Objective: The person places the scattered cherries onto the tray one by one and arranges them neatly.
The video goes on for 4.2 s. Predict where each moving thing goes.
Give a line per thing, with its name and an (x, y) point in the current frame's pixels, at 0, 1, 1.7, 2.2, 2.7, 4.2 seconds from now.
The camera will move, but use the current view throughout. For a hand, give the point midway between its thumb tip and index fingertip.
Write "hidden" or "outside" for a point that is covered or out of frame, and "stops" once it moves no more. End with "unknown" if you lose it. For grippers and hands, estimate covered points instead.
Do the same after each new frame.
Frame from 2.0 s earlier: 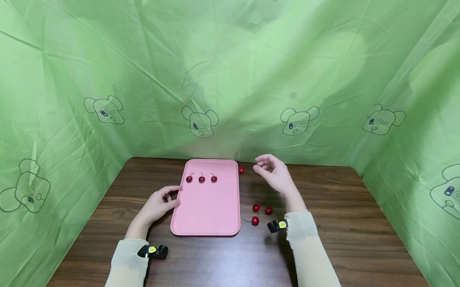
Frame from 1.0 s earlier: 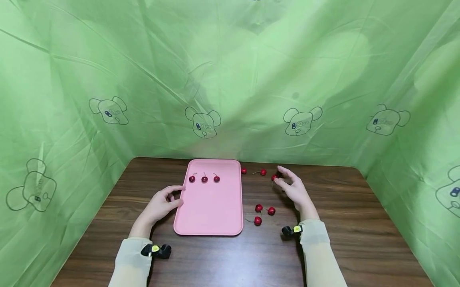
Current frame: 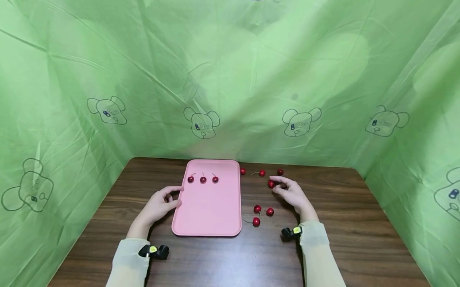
red cherry: (271, 184) (273, 187) (273, 185) (273, 185) (273, 185) (233, 177)
right hand: (272, 185) (271, 188) (271, 186) (271, 187) (271, 187) (232, 179)

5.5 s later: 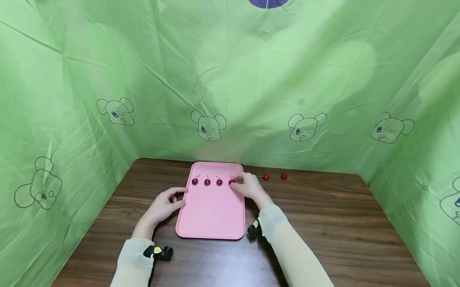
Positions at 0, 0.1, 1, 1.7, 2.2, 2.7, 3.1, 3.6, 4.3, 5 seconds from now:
right hand: (229, 182) (230, 182) (237, 180) (266, 184) (279, 200) (274, 210) (272, 213) (275, 217) stops

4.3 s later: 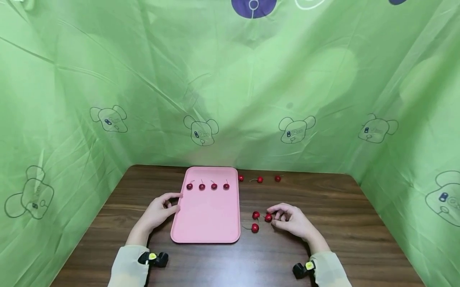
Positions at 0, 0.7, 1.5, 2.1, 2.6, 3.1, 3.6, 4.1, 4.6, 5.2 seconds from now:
red cherry: (268, 218) (267, 219) (268, 218) (270, 217) (268, 213) (260, 204) (244, 187) (219, 186) (204, 187) (194, 191)
right hand: (270, 219) (270, 221) (268, 221) (269, 221) (267, 217) (259, 208) (243, 189) (218, 188) (201, 189) (191, 194)

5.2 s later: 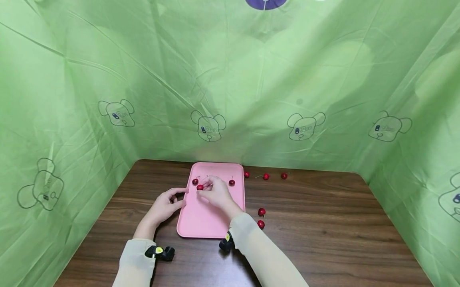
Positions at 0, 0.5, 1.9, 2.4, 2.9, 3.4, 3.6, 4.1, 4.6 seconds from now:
red cherry: (200, 187) (194, 192) (192, 196) stops
right hand: (197, 190) (191, 195) (189, 200) (198, 195) (226, 189) (252, 197) (260, 200) (265, 206) (262, 213)

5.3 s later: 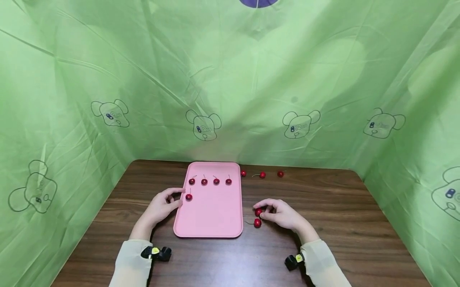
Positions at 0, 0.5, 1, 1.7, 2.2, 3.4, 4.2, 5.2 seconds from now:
red cherry: (258, 211) (261, 210) (263, 210) (264, 209) (264, 208) (263, 210) (262, 210) (267, 204)
right hand: (257, 214) (259, 212) (261, 213) (261, 211) (263, 210) (262, 213) (263, 213) (267, 208)

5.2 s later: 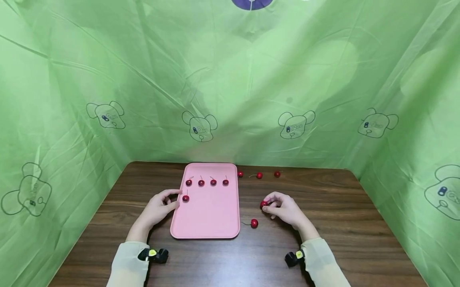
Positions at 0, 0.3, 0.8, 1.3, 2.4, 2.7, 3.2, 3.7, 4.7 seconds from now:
red cherry: (264, 204) (266, 202) (265, 192) (251, 177) (221, 175) (212, 179) (204, 188) (200, 194) (199, 198)
right hand: (263, 208) (266, 204) (264, 195) (250, 179) (220, 177) (211, 182) (202, 191) (198, 197) (196, 200)

